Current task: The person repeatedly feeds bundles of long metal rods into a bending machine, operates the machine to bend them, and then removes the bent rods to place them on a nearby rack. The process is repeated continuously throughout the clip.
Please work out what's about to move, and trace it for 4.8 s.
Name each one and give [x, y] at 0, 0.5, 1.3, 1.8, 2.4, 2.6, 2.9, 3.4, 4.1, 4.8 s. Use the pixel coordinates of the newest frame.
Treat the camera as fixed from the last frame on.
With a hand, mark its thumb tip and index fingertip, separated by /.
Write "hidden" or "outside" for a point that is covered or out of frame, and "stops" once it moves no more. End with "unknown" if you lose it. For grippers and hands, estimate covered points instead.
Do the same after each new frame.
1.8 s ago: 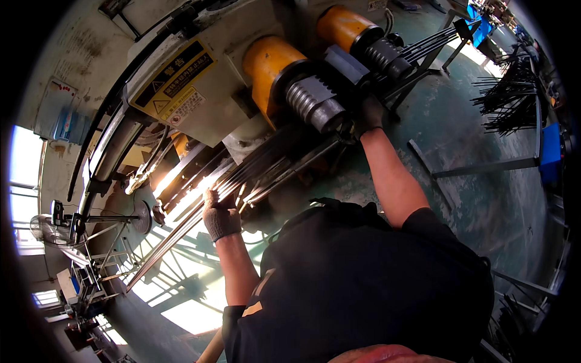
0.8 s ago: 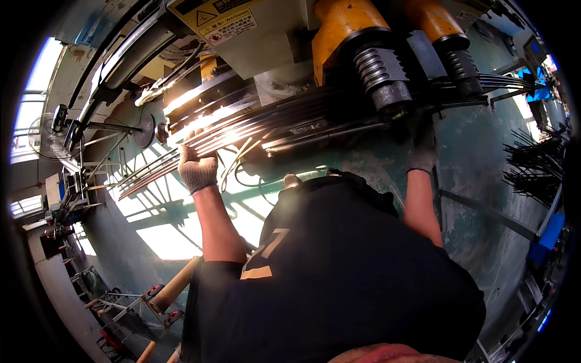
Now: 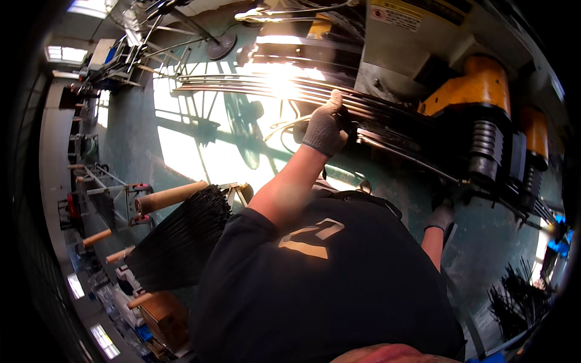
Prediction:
bundle of long dark metal rods: [386, 112] [335, 95] [334, 92] [351, 100] [396, 132] [396, 132] [396, 132] [396, 132] [396, 132] [463, 112]
left hand: [336, 100]/[347, 103] [182, 88]/[194, 81] [196, 81]/[200, 77] [182, 81]/[193, 80] [215, 121]/[230, 119] [297, 166]/[299, 162] [301, 136]/[301, 136] [310, 164]/[309, 166] [309, 133]/[316, 134] unknown
right hand: [443, 198]/[442, 195] [410, 210]/[405, 213] [388, 199]/[385, 206] [385, 209]/[380, 218] [388, 208]/[389, 210] [410, 197]/[411, 196] [413, 190]/[416, 187] [383, 239]/[383, 244] [409, 209]/[410, 211] [501, 173]/[501, 167]

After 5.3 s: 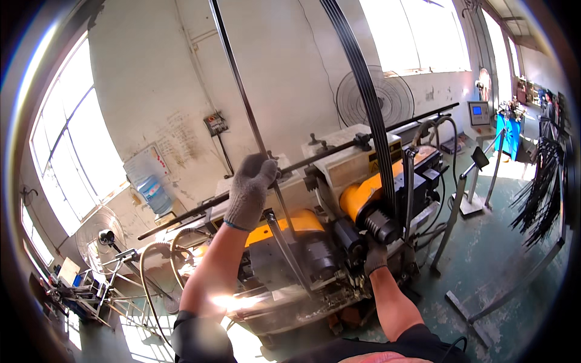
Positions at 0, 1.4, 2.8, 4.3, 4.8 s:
bundle of long dark metal rods: [295, 243] [293, 235] [292, 253] outside hidden
left hand: [274, 159]/[275, 160] [277, 154]/[274, 154] [269, 169]/[258, 157] unknown
right hand: [369, 233]/[368, 231] [363, 233]/[367, 229] [367, 239]/[363, 237] outside unknown

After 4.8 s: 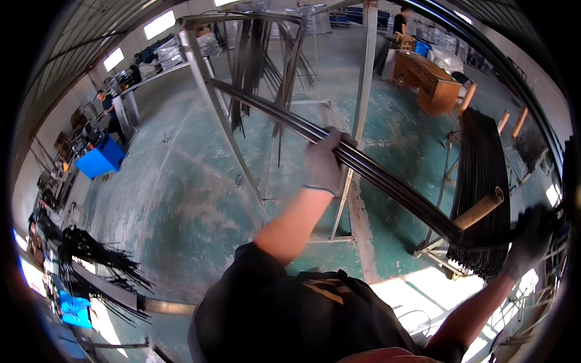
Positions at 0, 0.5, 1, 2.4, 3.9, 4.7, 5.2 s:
bundle of long dark metal rods: [477, 240] [248, 64] [261, 99] hidden hidden hidden hidden
bundle of long dark metal rods: hidden hidden hidden hidden [500, 214] [488, 260] [482, 330]
left hand: [336, 133]/[336, 132] [238, 96]/[244, 93] [300, 195]/[301, 195] [496, 193]/[496, 192] [499, 233]/[499, 233] [501, 238]/[500, 239] [532, 284]/[532, 286]
right hand: [536, 208]/[538, 204] [283, 22]/[290, 17] [420, 209]/[428, 198] [486, 256]/[493, 261] [499, 249]/[496, 256] [452, 344]/[448, 350] outside

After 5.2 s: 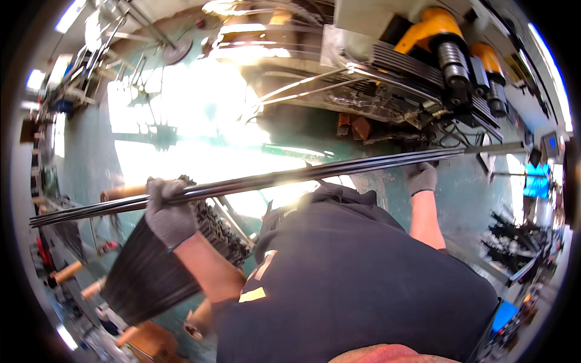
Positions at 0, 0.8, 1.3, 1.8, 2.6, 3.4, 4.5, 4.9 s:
bundle of long dark metal rods: [286, 178] [389, 71] [388, 62] [399, 58] [412, 46] [371, 36] [282, 16] [348, 36]
left hand: [152, 184]/[152, 178] [217, 32]/[228, 32] [287, 34]/[297, 37] [263, 29]/[270, 27] [271, 28]/[280, 26] [305, 33]/[317, 34] [159, 54]/[167, 49] [149, 70]/[164, 65]
right hand: [420, 161]/[415, 151] [472, 113]/[471, 110] [465, 94]/[460, 95] [465, 97]/[457, 94] [459, 130]/[452, 127] [423, 133]/[420, 137] [382, 156]/[378, 162] [363, 167]/[364, 166]

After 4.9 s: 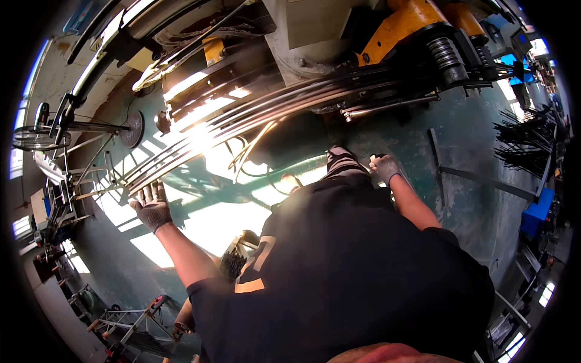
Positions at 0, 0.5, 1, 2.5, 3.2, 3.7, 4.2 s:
bundle of long dark metal rods: [331, 89] [380, 76] [380, 76] [474, 74] [408, 16] [400, 8] [402, 3]
left hand: [130, 200]/[139, 183] [272, 149]/[275, 146] [270, 148]/[275, 143] unknown
right hand: [373, 166]/[374, 164] [390, 138]/[392, 134] [387, 160]/[389, 164] [451, 81]/[446, 78] [451, 49]/[447, 44] [445, 44]/[443, 42] [445, 44]/[441, 41]

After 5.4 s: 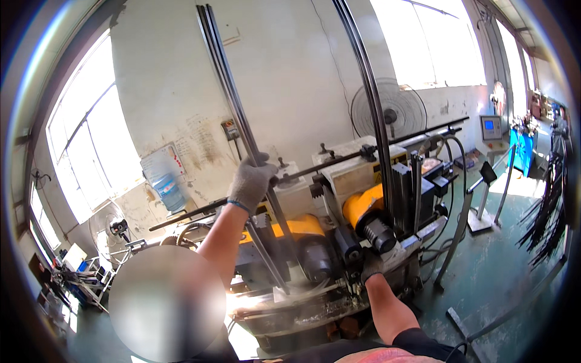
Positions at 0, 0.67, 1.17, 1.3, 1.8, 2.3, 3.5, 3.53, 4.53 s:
bundle of long dark metal rods: [292, 245] [292, 259] [347, 294] [353, 310] outside outside hidden hidden hidden
left hand: [273, 165]/[267, 159] [265, 172]/[261, 164] [258, 193]/[253, 182] [239, 238]/[232, 234] unknown
right hand: [364, 248]/[363, 250] [364, 249]/[361, 251] [374, 262]/[368, 260] [377, 273]/[373, 270] [293, 313]/[291, 314] outside unknown

